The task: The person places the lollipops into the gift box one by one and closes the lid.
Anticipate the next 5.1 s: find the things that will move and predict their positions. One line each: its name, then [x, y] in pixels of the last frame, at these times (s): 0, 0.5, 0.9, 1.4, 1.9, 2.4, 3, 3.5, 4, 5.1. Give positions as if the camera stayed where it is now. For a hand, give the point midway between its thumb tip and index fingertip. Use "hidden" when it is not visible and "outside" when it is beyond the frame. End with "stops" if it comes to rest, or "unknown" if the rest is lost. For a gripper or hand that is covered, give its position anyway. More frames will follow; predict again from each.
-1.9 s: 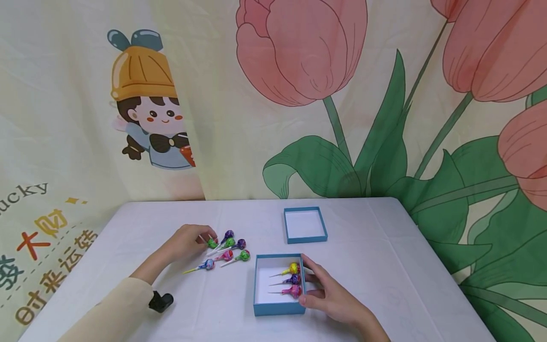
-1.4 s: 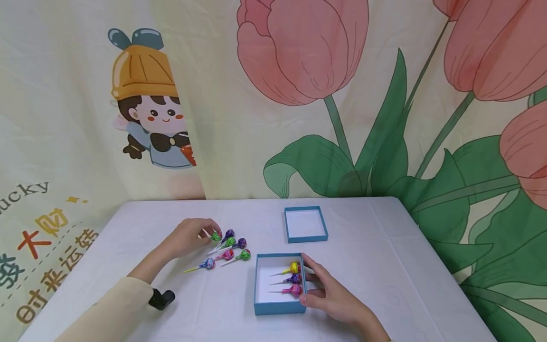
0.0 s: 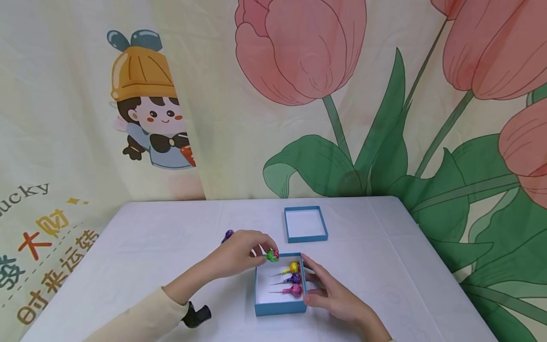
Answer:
green lollipop: [273, 255] [286, 270] [294, 280] [294, 289] [297, 295] [296, 292] [296, 297] stops
left hand: [259, 254] [272, 267] [279, 277] [281, 286] [283, 292] [282, 289] [283, 293] [282, 293] [276, 276] [217, 227]

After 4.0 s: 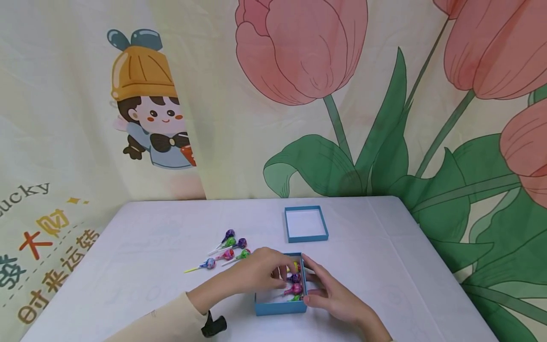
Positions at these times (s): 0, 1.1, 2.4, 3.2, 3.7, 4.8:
dark purple lollipop: [230, 233] [230, 233] [229, 233] [242, 226] [264, 233] [285, 264]
left hand: [277, 276] [217, 227] [216, 231] [230, 227] [251, 234] [273, 260]

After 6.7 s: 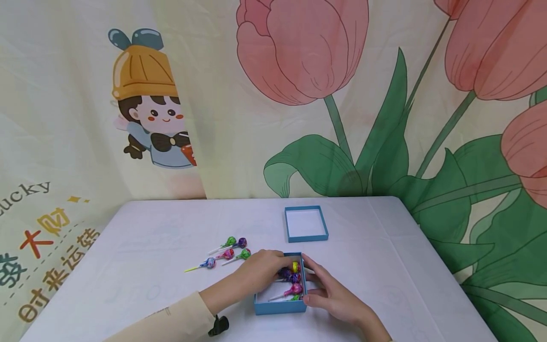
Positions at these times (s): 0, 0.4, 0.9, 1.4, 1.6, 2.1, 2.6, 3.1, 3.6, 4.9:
green lollipop: [232, 241] [232, 241] [232, 241] [232, 241] [232, 241] [231, 241] [229, 241] [229, 237] [239, 234] [280, 261]
left hand: [276, 265] [273, 263] [252, 233] [226, 229] [222, 232] [219, 236] [218, 238] [218, 234] [226, 233] [266, 258]

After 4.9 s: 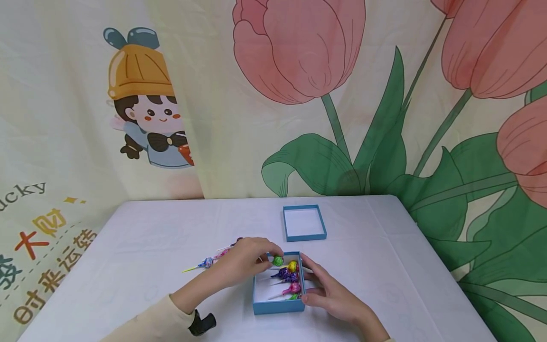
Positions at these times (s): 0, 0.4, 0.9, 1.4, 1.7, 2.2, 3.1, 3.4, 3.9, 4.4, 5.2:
green lollipop: [278, 260] [285, 270] [286, 277] [286, 279] [286, 281] [285, 283] stops
left hand: [264, 257] [271, 265] [273, 272] [273, 274] [273, 276] [272, 278] [272, 282] [272, 278] [253, 242] [228, 233] [225, 238]

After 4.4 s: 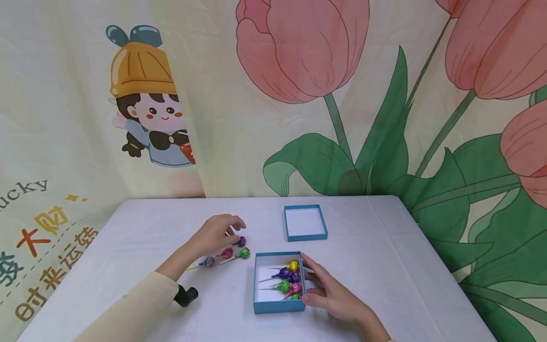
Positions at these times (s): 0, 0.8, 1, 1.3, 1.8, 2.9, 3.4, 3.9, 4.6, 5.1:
purple and magenta lollipop: [241, 241] [241, 241] [241, 241] [241, 241] [244, 236] [286, 278] [288, 290] stops
left hand: [229, 232] [227, 237] [227, 238] [226, 238] [231, 235] [270, 274] [273, 288] stops

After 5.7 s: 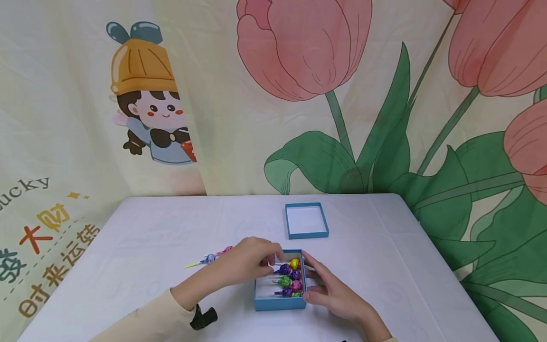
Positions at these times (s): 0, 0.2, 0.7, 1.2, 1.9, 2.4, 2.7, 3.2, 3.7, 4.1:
pink lollipop: [227, 249] [227, 249] [227, 249] [227, 249] [229, 250] [230, 243] [236, 240] [255, 243] [276, 252] [286, 263]
left hand: [264, 264] [255, 249] [230, 236] [220, 243] [216, 249] [219, 243] [223, 239] [242, 242] [263, 251] [272, 260]

